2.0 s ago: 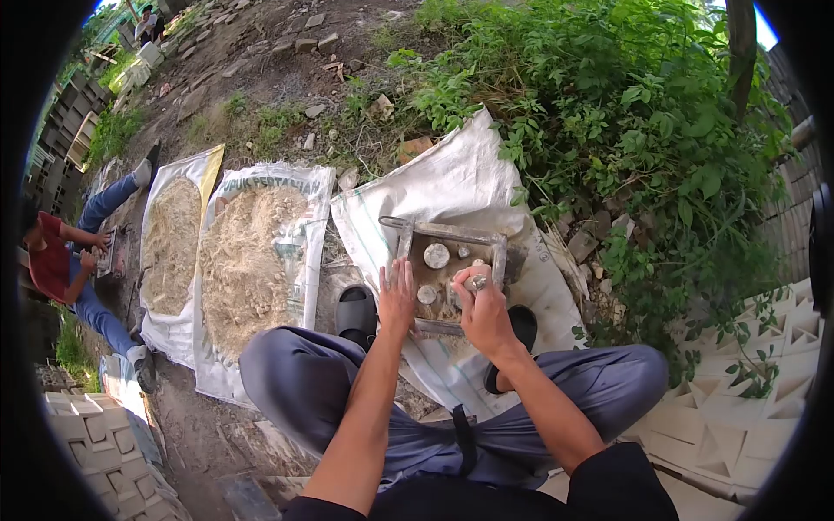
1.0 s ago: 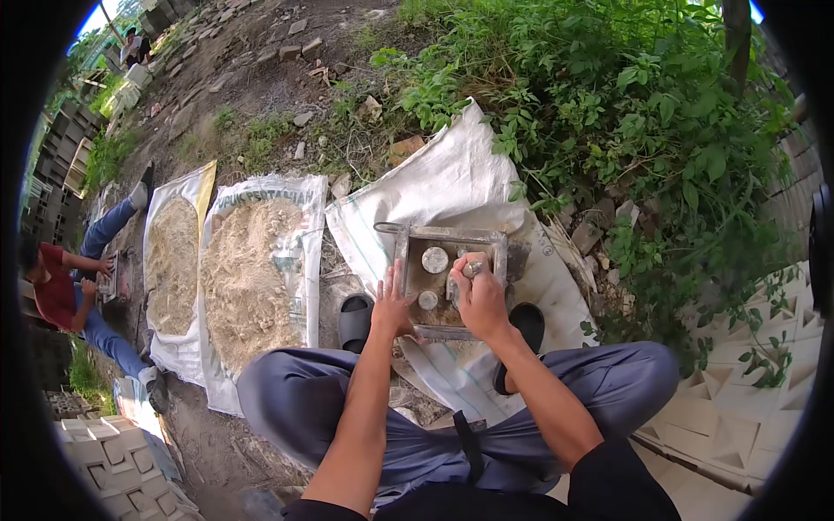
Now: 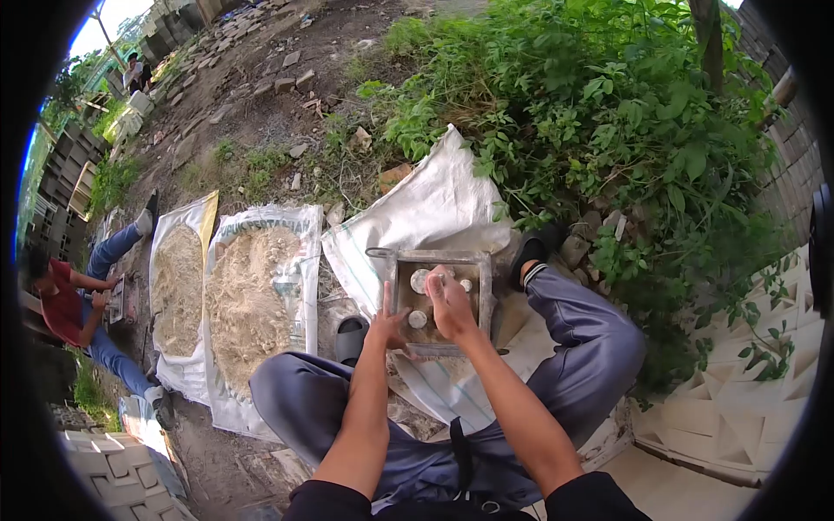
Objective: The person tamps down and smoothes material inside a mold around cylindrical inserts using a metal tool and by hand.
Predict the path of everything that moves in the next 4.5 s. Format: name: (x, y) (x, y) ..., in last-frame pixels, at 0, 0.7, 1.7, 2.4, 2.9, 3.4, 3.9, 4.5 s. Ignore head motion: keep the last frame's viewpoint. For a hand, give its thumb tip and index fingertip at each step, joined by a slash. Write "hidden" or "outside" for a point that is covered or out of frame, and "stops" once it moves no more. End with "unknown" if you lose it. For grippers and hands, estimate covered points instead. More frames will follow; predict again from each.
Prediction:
right hand: (425, 277)/(430, 281) (471, 295)/(458, 313) (461, 277)/(453, 305) (456, 301)/(454, 319) (456, 292)/(447, 312) (473, 299)/(453, 317) (472, 297)/(455, 319) (465, 311)/(453, 324)

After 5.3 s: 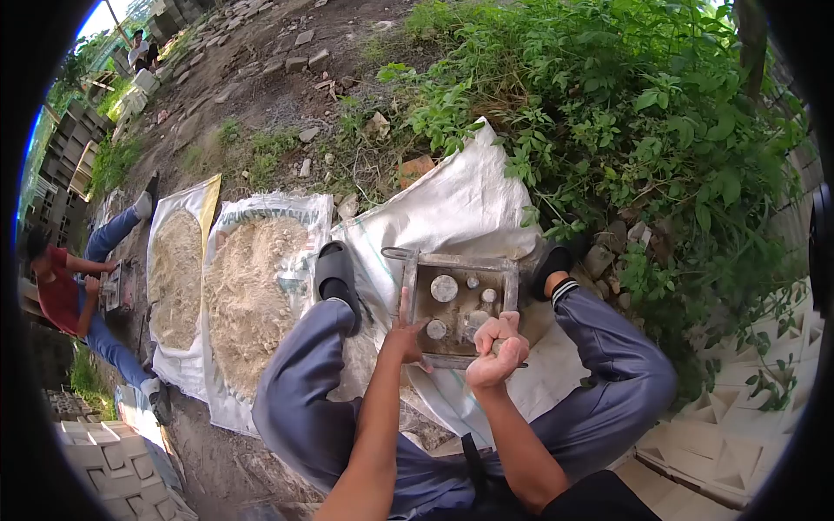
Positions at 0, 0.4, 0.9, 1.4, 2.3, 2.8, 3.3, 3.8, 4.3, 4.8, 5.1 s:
right hand: (511, 337)/(488, 348) (499, 322)/(484, 337) (500, 336)/(485, 345) (522, 340)/(497, 351) (519, 320)/(495, 339) (516, 338)/(490, 348) (526, 328)/(500, 342) (517, 314)/(495, 337) (510, 319)/(489, 337) (502, 316)/(486, 333) (501, 319)/(486, 337)

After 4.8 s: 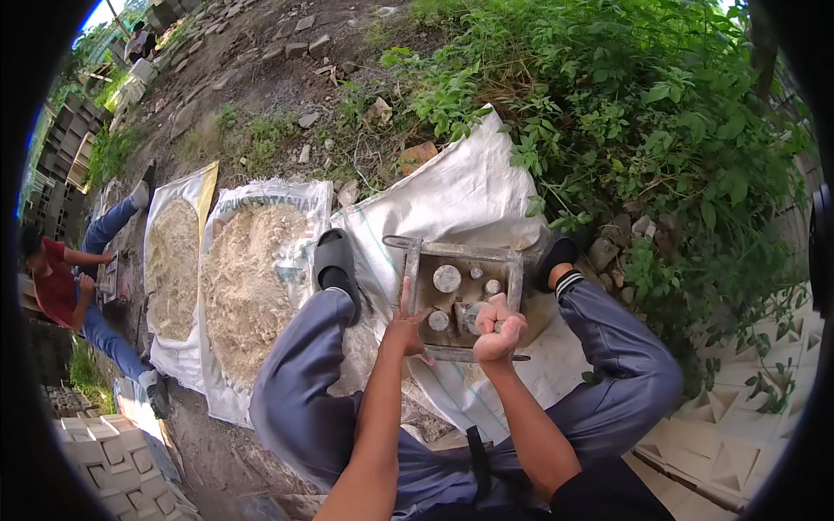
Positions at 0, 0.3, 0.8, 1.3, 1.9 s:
right hand: (510, 311)/(493, 328) (510, 314)/(492, 332) (520, 315)/(498, 331) (528, 330)/(506, 343) (510, 323)/(488, 336)

